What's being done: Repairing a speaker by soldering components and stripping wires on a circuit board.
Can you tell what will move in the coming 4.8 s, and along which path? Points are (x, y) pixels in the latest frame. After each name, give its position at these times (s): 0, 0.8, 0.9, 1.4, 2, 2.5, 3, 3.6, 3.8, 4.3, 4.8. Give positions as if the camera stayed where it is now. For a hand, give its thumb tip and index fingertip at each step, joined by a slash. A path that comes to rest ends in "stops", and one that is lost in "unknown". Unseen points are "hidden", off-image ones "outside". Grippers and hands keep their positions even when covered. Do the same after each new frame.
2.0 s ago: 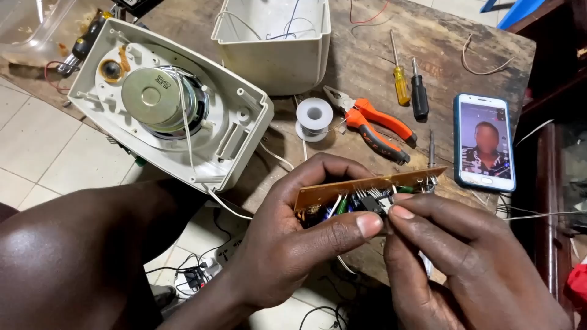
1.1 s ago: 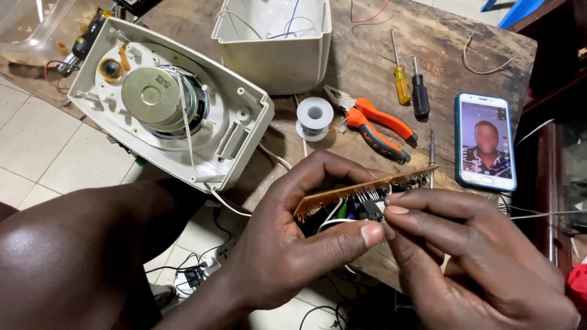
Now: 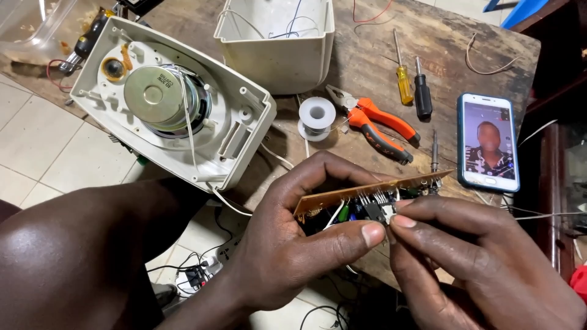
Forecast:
brown circuit board: (365, 197) (371, 198) (371, 197) (368, 196) (368, 197) (371, 198) (367, 195) (367, 195) (368, 196) (359, 192) (314, 168)
small multi-pin electronic component: (388, 211) (389, 210) (391, 210) (388, 208) (382, 213) (386, 214) (394, 211) (393, 210) (392, 210) (407, 208) (508, 182)
left hand: (369, 238)/(373, 196) (375, 238)/(373, 197) (373, 236)/(375, 196) (370, 236)/(372, 198) (371, 241)/(367, 203) (377, 242)/(371, 200) (373, 234)/(371, 189) (372, 234)/(374, 192) (373, 234)/(376, 191) (376, 224)/(371, 188) (331, 173)/(322, 159)
right hand: (394, 249)/(400, 227) (400, 240)/(399, 225) (393, 239)/(414, 224) (399, 249)/(389, 239) (398, 252)/(391, 226) (403, 254)/(399, 227) (407, 253)/(408, 224) (407, 253)/(408, 219) (407, 253)/(403, 217) (424, 252)/(410, 226) (520, 196)/(540, 164)

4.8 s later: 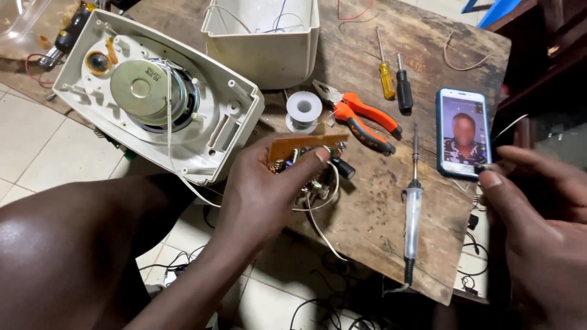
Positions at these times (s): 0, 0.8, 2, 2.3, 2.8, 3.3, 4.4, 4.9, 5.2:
brown circuit board: (309, 154) (318, 166) (322, 183) stops
small multi-pin electronic component: (482, 169) (413, 177) (356, 171) (347, 160) (329, 139) (336, 143) (337, 146) (339, 148) (335, 151)
soldering iron with grey handle: (414, 190) (414, 190) (421, 193) (434, 195) (417, 223) (410, 217) (412, 216) (417, 213) (420, 219)
left hand: (323, 160)/(315, 149) (307, 173)/(301, 135) (351, 176)/(350, 168) (339, 166)/(342, 155) (322, 154)/(324, 140) (329, 157)/(335, 144) (329, 161)/(334, 147) (330, 161)/(336, 149) (329, 164)/(331, 148)
right hand: (493, 181)/(509, 152) (420, 189)/(422, 178) (412, 213)/(438, 208) (442, 228)/(437, 213) (441, 252)/(410, 250) (433, 247)/(403, 235) (437, 247)/(408, 234) (440, 245)/(412, 229) (444, 249)/(417, 243)

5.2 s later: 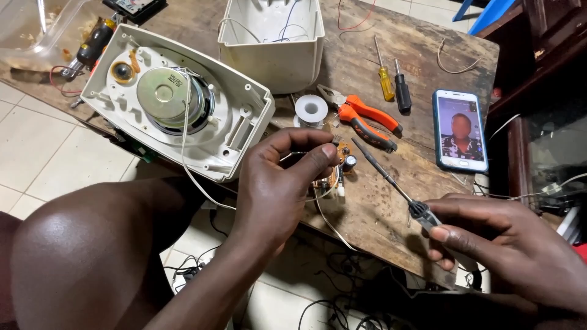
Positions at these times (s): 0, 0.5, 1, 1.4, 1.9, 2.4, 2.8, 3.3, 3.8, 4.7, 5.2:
soldering iron with grey handle: (415, 207) (416, 208) (415, 205) (416, 205) (417, 207) (424, 203) (420, 198) stops
right hand: (439, 235)/(413, 231) (443, 235)/(417, 224) (440, 220)/(431, 251) (441, 220)/(427, 248) (442, 220)/(441, 256) (450, 218)/(438, 247) (441, 229)/(423, 208) (439, 232)/(423, 207) (441, 233)/(426, 204) (441, 233)/(430, 203) (442, 230)/(432, 202)

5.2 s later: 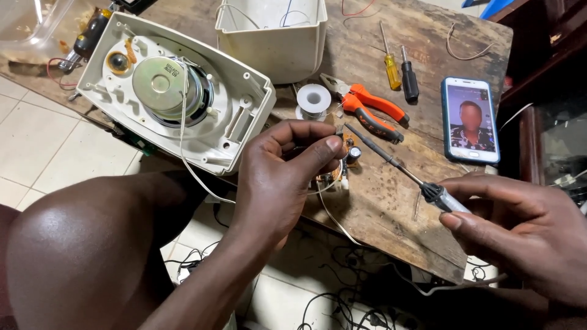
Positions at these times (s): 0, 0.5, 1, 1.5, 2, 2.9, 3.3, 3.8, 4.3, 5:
soldering iron with grey handle: (428, 190) (426, 194) (428, 192) (432, 195) (436, 185) (423, 190) (429, 190) (442, 196) (427, 186) (424, 185)
left hand: (335, 147)/(334, 134) (337, 149)/(335, 135) (336, 149)/(336, 136) (335, 149)/(335, 137) (325, 142)/(329, 131) (324, 135)/(336, 131) (323, 132)/(339, 137) (325, 130)/(339, 134) (317, 131)/(326, 133) (324, 137)/(331, 135)
right hand: (450, 225)/(440, 196) (450, 230)/(437, 203) (453, 226)/(441, 196) (457, 228)/(446, 203) (467, 210)/(438, 210) (449, 213)/(423, 211) (454, 204)/(445, 236) (466, 193)/(424, 215) (432, 216)/(433, 205) (430, 212)/(436, 195)

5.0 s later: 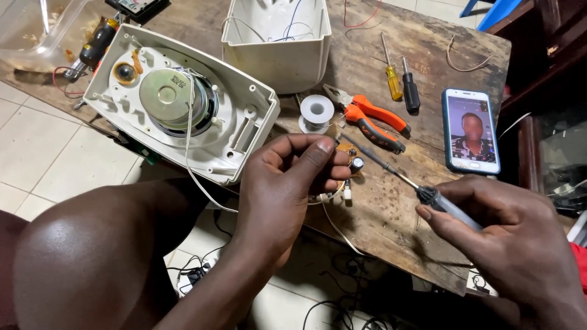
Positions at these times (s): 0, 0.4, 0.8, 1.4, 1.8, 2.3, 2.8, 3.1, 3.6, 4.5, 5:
left hand: (325, 147)/(332, 145) (326, 146)/(334, 147) (325, 147)/(333, 148) (328, 152)/(330, 143) (332, 153)/(329, 144) (335, 155)/(331, 145) (333, 156)/(330, 146) (333, 157)/(330, 147) (334, 158)/(331, 147) (342, 162)/(337, 151) (339, 162)/(334, 150)

